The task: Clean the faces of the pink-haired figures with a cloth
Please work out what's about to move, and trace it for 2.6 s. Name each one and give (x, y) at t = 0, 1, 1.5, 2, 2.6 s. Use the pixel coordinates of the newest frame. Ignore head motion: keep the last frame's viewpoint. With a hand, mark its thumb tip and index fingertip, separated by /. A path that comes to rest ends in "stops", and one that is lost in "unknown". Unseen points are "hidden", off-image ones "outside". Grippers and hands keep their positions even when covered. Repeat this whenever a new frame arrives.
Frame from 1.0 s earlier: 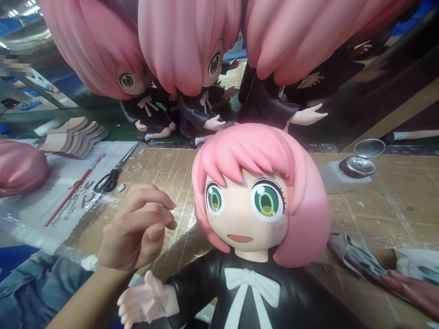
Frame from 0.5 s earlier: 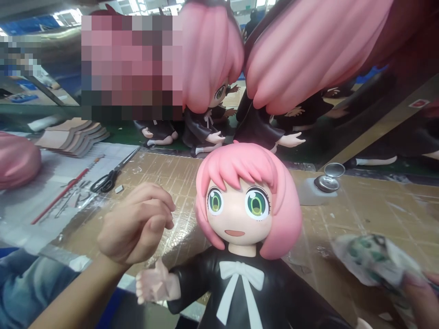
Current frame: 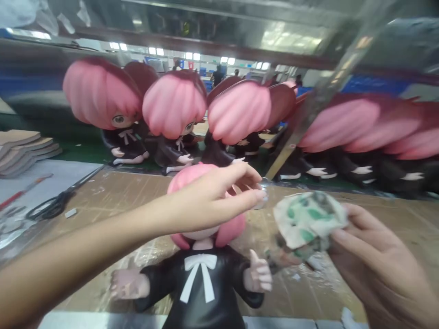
white cloth with green and black stains: (307, 227) hidden hidden (298, 233) (358, 257)
left hand: (266, 198)/(264, 192) (273, 183)/(270, 180) (160, 197)/(156, 202) (224, 193)/(224, 189) (390, 254)/(339, 231)

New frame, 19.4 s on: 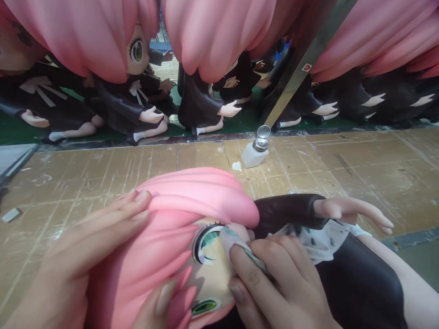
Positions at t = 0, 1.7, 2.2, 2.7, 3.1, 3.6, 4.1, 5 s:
white cloth with green and black stains: (288, 241) (302, 241) (299, 240) (313, 281) hidden hidden hidden hidden
right hand: (246, 278)/(237, 254) (230, 270)/(221, 242) (231, 272)/(229, 244) (287, 308)/(271, 281) unknown

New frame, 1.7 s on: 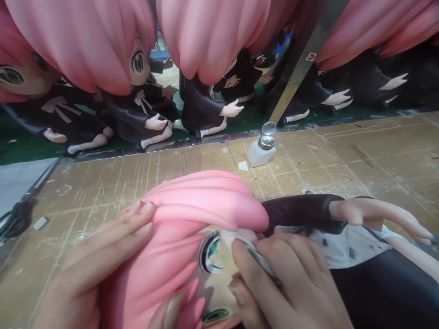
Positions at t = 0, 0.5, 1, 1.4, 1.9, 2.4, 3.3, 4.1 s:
white cloth with green and black stains: (316, 245) (313, 244) (330, 292) hidden hidden hidden hidden hidden
right hand: (240, 276)/(229, 247) (241, 278)/(237, 248) (302, 321)/(282, 291) unknown

